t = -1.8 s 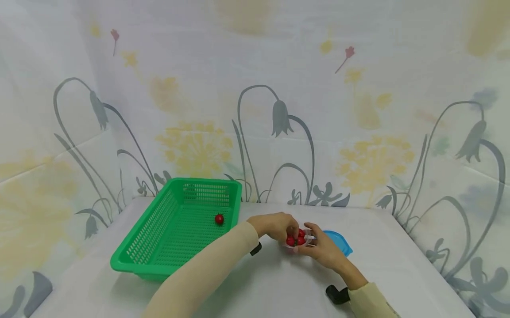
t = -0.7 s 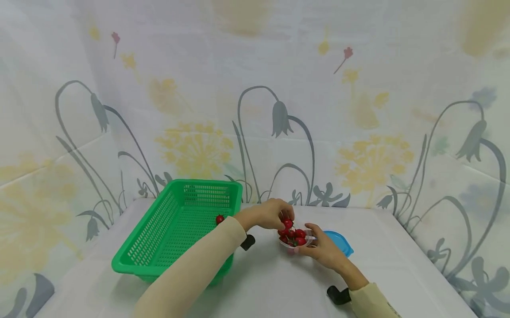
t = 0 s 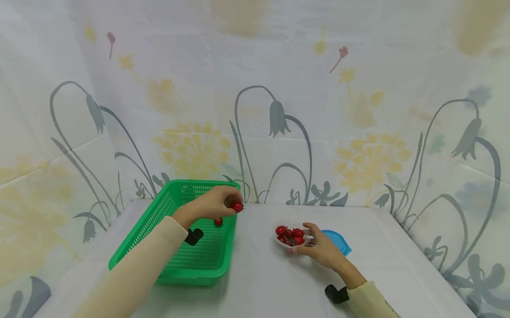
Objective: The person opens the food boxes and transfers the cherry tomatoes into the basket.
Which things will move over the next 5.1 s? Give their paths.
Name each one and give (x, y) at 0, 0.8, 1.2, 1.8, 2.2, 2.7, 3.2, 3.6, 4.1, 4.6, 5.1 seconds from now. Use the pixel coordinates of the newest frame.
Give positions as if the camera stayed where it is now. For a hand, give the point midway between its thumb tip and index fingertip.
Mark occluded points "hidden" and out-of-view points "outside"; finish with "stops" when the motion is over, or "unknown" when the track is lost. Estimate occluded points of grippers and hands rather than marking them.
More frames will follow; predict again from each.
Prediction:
red cherry tomato: (237, 208) (219, 224) (218, 229) stops
left hand: (241, 209) (223, 224) (222, 229) (222, 230) (223, 225) (239, 206) (268, 208) (286, 217) (295, 230) (295, 236) (293, 235)

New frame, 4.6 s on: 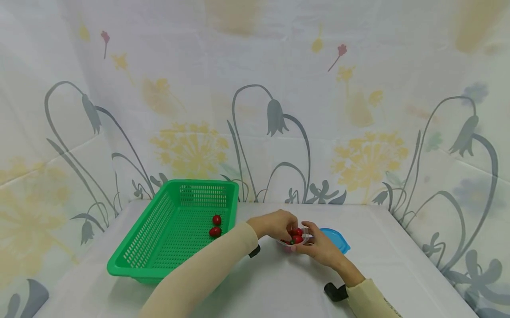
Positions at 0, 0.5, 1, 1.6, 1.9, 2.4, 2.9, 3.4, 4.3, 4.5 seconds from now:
red cherry tomato: hidden hidden hidden hidden hidden hidden (284, 227) (275, 216) (228, 208) (221, 214)
left hand: (294, 235) (292, 234) (291, 238) (293, 239) (293, 240) (292, 240) (291, 233) (282, 223) (237, 212) (230, 217)

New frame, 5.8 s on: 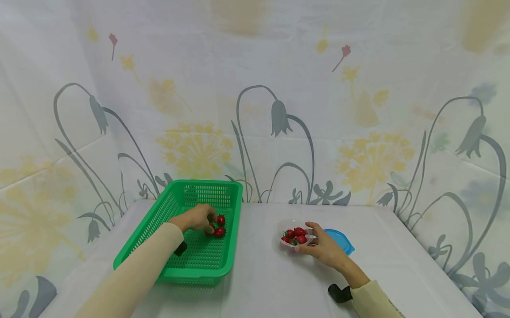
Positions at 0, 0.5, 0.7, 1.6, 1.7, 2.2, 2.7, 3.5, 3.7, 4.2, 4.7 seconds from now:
left hand: (218, 226) (218, 224) (220, 220) (259, 213) (264, 213) (285, 220) (297, 233) (300, 239) stops

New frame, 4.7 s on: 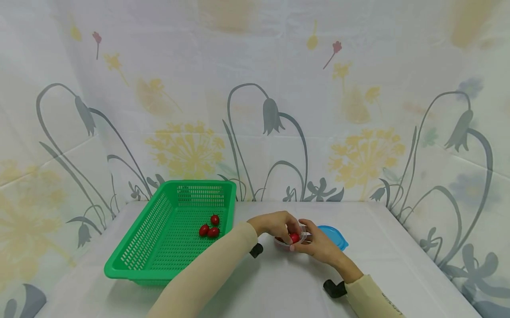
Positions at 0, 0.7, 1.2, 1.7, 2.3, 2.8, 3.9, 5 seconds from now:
red cherry tomato: (294, 238) (292, 232) (279, 219) (246, 212) (218, 216) (206, 220) (197, 228) (196, 229)
left hand: (297, 239) (295, 233) (283, 221) (252, 213) (223, 217) (211, 219) (202, 224) (228, 209)

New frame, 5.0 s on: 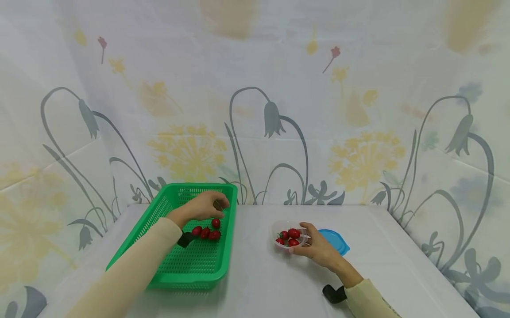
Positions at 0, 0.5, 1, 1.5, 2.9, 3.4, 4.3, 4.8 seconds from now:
red cherry tomato: (294, 233) (294, 233) (294, 233) (294, 233) (294, 233) (295, 236) (291, 225) (275, 220)
left hand: (229, 211) (251, 207) (275, 214) (290, 226) (297, 236) (299, 238) (295, 228) (279, 222)

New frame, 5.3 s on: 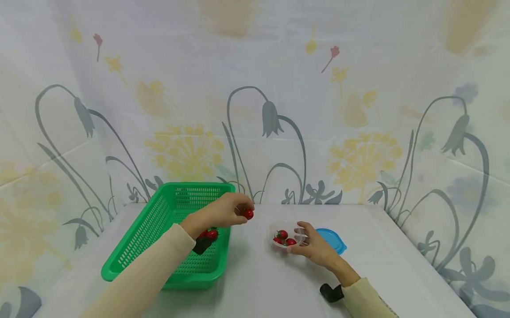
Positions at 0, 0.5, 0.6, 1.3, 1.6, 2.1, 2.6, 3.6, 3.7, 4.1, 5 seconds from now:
red cherry tomato: (248, 214) (223, 213) (220, 214) (213, 232) (212, 235) (213, 237) (210, 257) (210, 257) (210, 257) (210, 257) hidden
left hand: (253, 216) (229, 215) (225, 217) (217, 232) (217, 237) (217, 239) (217, 238) (222, 224) (227, 221) (248, 214) (288, 233)

